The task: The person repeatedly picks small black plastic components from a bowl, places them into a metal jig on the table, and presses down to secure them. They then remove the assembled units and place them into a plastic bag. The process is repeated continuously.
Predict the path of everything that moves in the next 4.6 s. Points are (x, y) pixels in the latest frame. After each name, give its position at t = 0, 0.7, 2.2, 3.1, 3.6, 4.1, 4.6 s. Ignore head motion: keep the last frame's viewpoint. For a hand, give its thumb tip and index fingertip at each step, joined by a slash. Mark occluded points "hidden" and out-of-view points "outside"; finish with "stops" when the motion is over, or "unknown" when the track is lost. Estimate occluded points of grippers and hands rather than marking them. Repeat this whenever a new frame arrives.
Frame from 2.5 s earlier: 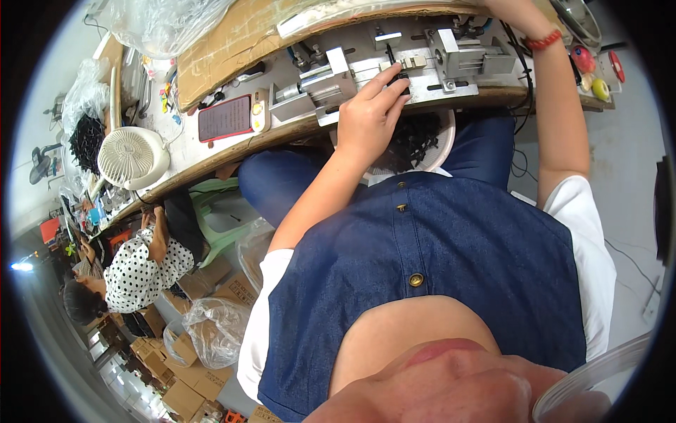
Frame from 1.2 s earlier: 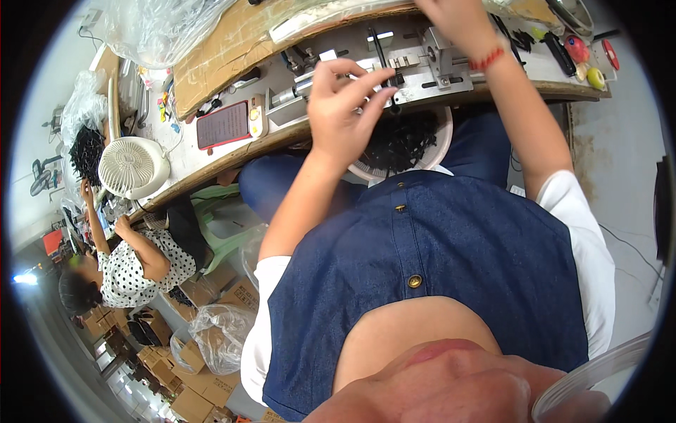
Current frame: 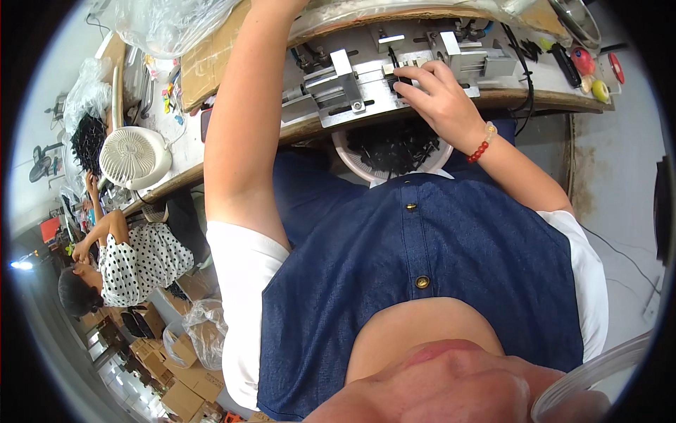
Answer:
black plastic wand component: hidden hidden outside (392, 61) hidden hidden hidden
black plastic wand component: hidden hidden hidden hidden (396, 61) (404, 101) hidden
black plastic wand component: hidden hidden hidden hidden hidden (310, 10) (398, 73)
left hand: outside (404, 102)/(408, 87) outside (401, 96)/(408, 81) outside outside (406, 100)/(404, 89)
right hand: (413, 98)/(403, 86) outside outside outside (417, 99)/(409, 88) outside outside

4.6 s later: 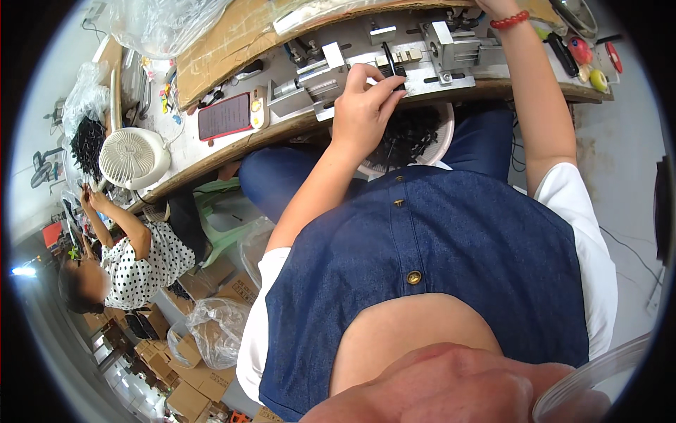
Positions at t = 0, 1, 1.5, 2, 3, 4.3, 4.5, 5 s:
black plastic wand component: hidden (388, 54) (392, 88) hidden hidden hidden hidden hidden
black plastic wand component: hidden hidden outside (395, 67) hidden hidden hidden hidden
black plastic wand component: hidden hidden hidden hidden hidden (387, 51) (394, 66) hidden
black plastic wand component: hidden hidden hidden hidden hidden hidden (449, 11) (390, 54)
left hand: (401, 92)/(399, 81) outside (285, 1)/outside (399, 97)/(402, 80) outside (404, 88)/(403, 67) (379, 61)/(375, 42) outside
right hand: outside (411, 92)/(399, 80) (419, 11)/(404, 1) outside (409, 90)/(400, 80) outside (451, 24)/(443, 15) (410, 89)/(401, 78)

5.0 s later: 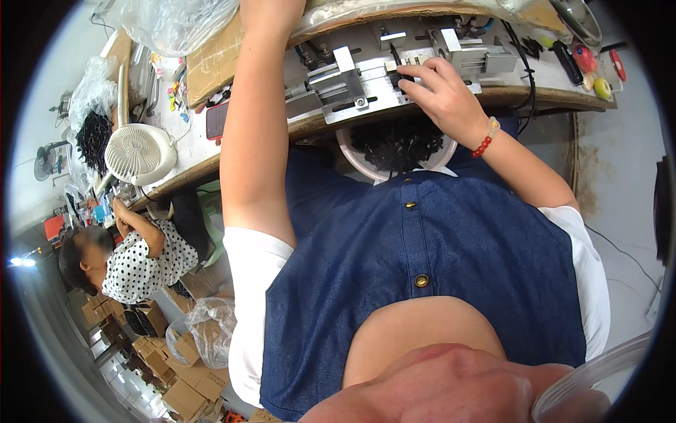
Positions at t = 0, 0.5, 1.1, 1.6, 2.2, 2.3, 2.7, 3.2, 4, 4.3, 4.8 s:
black plastic wand component: hidden (379, 60) (396, 57) hidden hidden hidden hidden hidden hidden hidden hidden
black plastic wand component: hidden hidden hidden (398, 69) (403, 102) hidden hidden hidden hidden hidden hidden
black plastic wand component: hidden hidden hidden hidden (348, 14) (387, 64) (397, 62) (392, 56) hidden hidden hidden
left hand: outside (378, 70)/(377, 52) (409, 95)/(411, 79) outside (356, 30)/(356, 16) (386, 72)/(388, 56) (407, 97)/(409, 84) (403, 96)/(407, 72) outside outside (308, 4)/outside
right hand: (417, 95)/(408, 83) outside outside (417, 98)/(410, 87) outside outside outside (538, 58)/(542, 59) outside outside outside

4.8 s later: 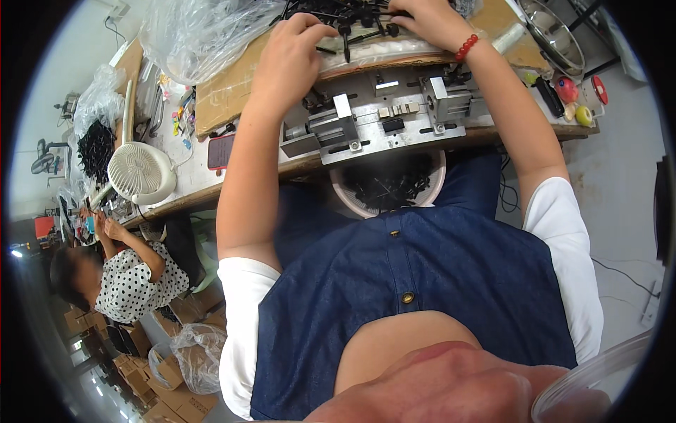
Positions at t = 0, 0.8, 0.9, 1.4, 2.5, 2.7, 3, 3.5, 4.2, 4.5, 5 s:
black plastic wand component: (389, 13) (392, 115) (390, 109) (388, 135) hidden hidden hidden hidden hidden hidden hidden
black plastic wand component: (325, 50) (313, 75) (321, 74) (373, 116) (395, 141) hidden hidden hidden hidden hidden hidden
black plastic wand component: hidden hidden hidden hidden (399, 114) (388, 106) (389, 104) hidden hidden hidden hidden
black plastic wand component: hidden hidden hidden hidden hidden hidden hidden hidden (418, 81) (400, 116) (397, 130)
left hand: (313, 48)/(334, 34) (310, 60)/(311, 52) (323, 76)/(321, 64) (377, 146)/(377, 128) (343, 58)/(352, 41) (338, 32)/(344, 24) (322, 19)/(316, 9) (398, 141)/(397, 126) (402, 138)/(401, 118) (360, 34)/(354, 20) (364, 66)/(364, 53)
right hand: (396, 17)/(395, 8) (404, 143)/(400, 131) (402, 140)/(398, 130) (406, 43)/(396, 32) (411, 141)/(407, 128) (403, 139)/(397, 128) (401, 128)/(399, 117) (399, 25)/(389, 15) (436, 103)/(423, 86) (411, 142)/(407, 131) (403, 77)/(400, 63)

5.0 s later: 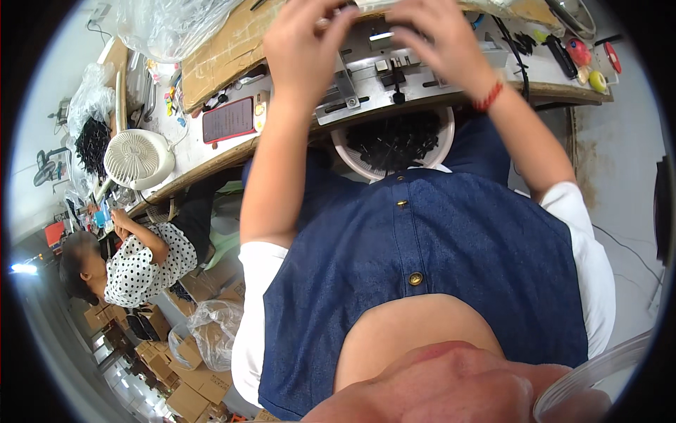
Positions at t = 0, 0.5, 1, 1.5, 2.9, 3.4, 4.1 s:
black plastic wand component: (343, 10) (386, 62) (396, 89) hidden hidden hidden hidden
black plastic wand component: hidden hidden (410, 58) (386, 58) hidden hidden hidden
black plastic wand component: hidden hidden hidden hidden hidden (400, 69) (399, 93)
left hand: (351, 17)/(350, 4) (401, 94)/(399, 81) (334, 8)/outside outside (400, 93)/(400, 77) outside outside
right hand: (398, 27)/(393, 12) outside (426, 78)/(422, 62) (405, 93)/(400, 80) outside (412, 97)/(408, 84) outside

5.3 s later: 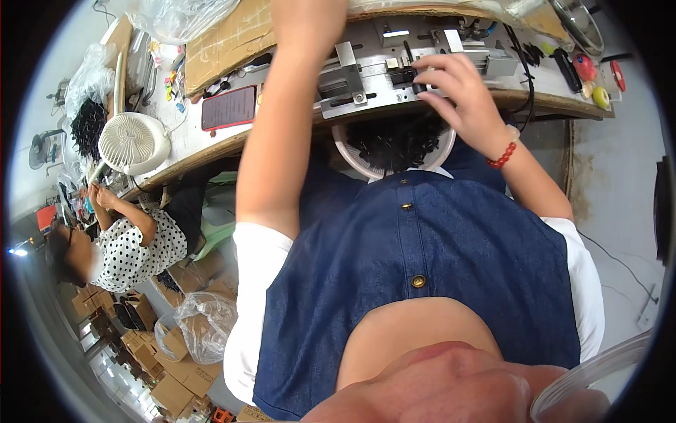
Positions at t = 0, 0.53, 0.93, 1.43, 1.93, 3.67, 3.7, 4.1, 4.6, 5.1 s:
black plastic wand component: (412, 63) (397, 58) hidden hidden hidden hidden hidden hidden hidden hidden
black plastic wand component: hidden hidden (374, 22) (396, 59) (401, 85) hidden hidden hidden hidden hidden
black plastic wand component: hidden hidden hidden hidden hidden hidden hidden hidden outside (396, 66)
left hand: outside outside (385, 50)/(387, 31) (407, 95)/(410, 80) (369, 18)/(377, 7) outside outside outside outside (406, 97)/(404, 85)
right hand: (419, 95)/(417, 80) (408, 93)/(407, 80) outside outside (431, 93)/(428, 78) (425, 87)/(421, 72) (419, 92)/(414, 78) (411, 96)/(403, 85) outside outside

